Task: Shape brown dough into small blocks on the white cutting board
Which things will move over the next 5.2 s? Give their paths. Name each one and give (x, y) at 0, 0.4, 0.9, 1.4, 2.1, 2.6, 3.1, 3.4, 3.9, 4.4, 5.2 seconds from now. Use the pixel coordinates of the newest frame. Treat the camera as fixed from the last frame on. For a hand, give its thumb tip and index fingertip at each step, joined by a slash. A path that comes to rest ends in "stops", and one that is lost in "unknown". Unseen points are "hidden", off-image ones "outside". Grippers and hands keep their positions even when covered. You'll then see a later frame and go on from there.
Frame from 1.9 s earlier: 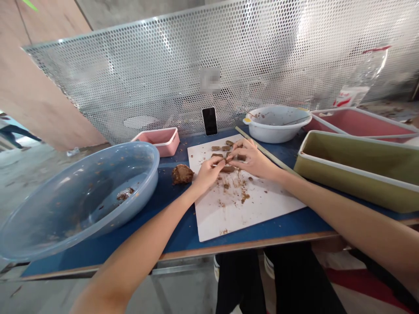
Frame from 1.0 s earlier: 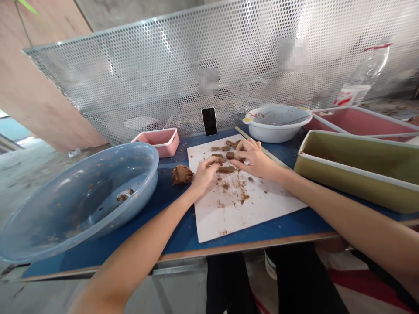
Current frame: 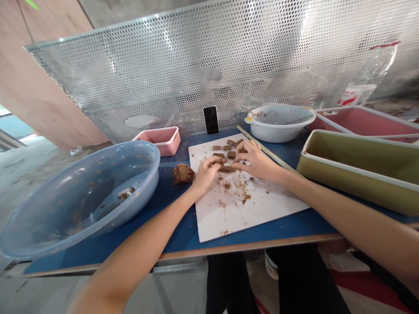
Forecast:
left hand: (221, 165)/(226, 164) (221, 165)/(226, 165) (221, 165)/(226, 165) (221, 166)/(226, 165) (234, 164)/(232, 169) (225, 153)/(224, 162) (236, 166)/(233, 169) (233, 164)/(231, 170) (228, 157)/(227, 160) (218, 161)/(223, 160) (217, 165)/(224, 164)
right hand: (230, 165)/(234, 167) (229, 167)/(233, 169) (229, 168)/(232, 168) (229, 169)/(232, 169) (230, 165)/(232, 165) (230, 165)/(232, 165) (230, 165)/(231, 164) (230, 165)/(230, 163) (234, 160)/(233, 161) (240, 162)/(235, 165) (242, 162)/(233, 166)

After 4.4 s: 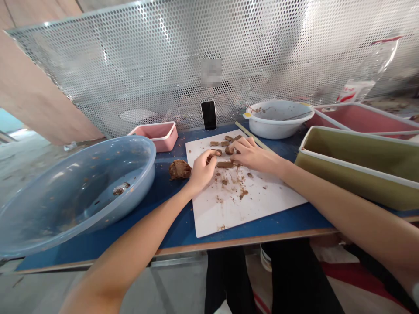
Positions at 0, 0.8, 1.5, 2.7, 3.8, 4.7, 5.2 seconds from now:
right hand: (237, 158)/(232, 161) (239, 159)/(230, 162) (237, 159)/(228, 159) (228, 164)/(230, 159) (236, 163)/(230, 162) (236, 162)/(230, 158) (313, 112)/(319, 130)

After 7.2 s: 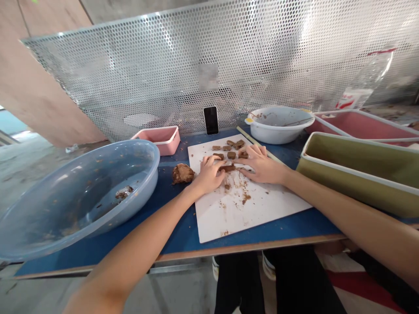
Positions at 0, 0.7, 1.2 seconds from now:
left hand: (222, 170)/(228, 163) (221, 169)/(227, 164) (211, 165)/(221, 160)

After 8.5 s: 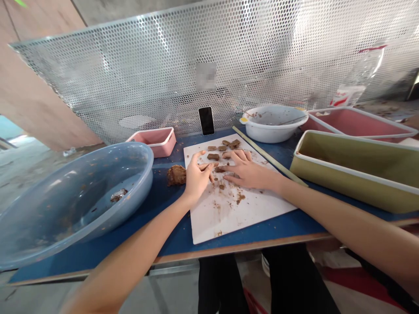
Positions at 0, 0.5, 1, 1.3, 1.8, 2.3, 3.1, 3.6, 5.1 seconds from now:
left hand: (215, 160)/(208, 153) (214, 157)/(207, 150) (208, 158)/(203, 150) (210, 159)/(203, 151) (208, 161)/(204, 152) (207, 160)/(203, 152) (207, 160)/(202, 149) (203, 159)/(201, 149) (207, 163)/(202, 151)
right hand: (224, 177)/(219, 171) (224, 176)/(219, 172) (224, 179)/(219, 172) (223, 177)/(221, 172) (224, 177)/(220, 173) (226, 177)/(224, 172) (232, 171)/(227, 171) (233, 174)/(224, 171) (233, 175)/(225, 173)

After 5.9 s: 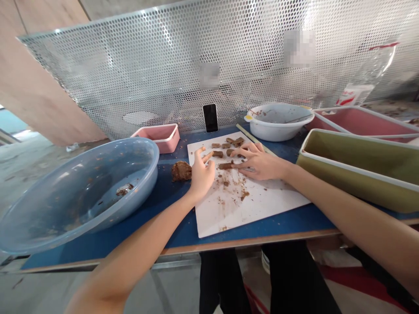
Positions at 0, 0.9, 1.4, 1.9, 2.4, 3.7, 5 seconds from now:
left hand: (211, 162)/(207, 148) (211, 163)/(207, 149) (210, 162)/(206, 148) (210, 162)/(207, 148) (211, 163)/(208, 147) (211, 162)/(208, 148) (210, 162)/(215, 151)
right hand: (239, 170)/(233, 172) (228, 175)/(222, 169) (222, 167)/(223, 164) (220, 168)/(220, 166) (220, 167)/(220, 163) (222, 168)/(224, 164) unknown

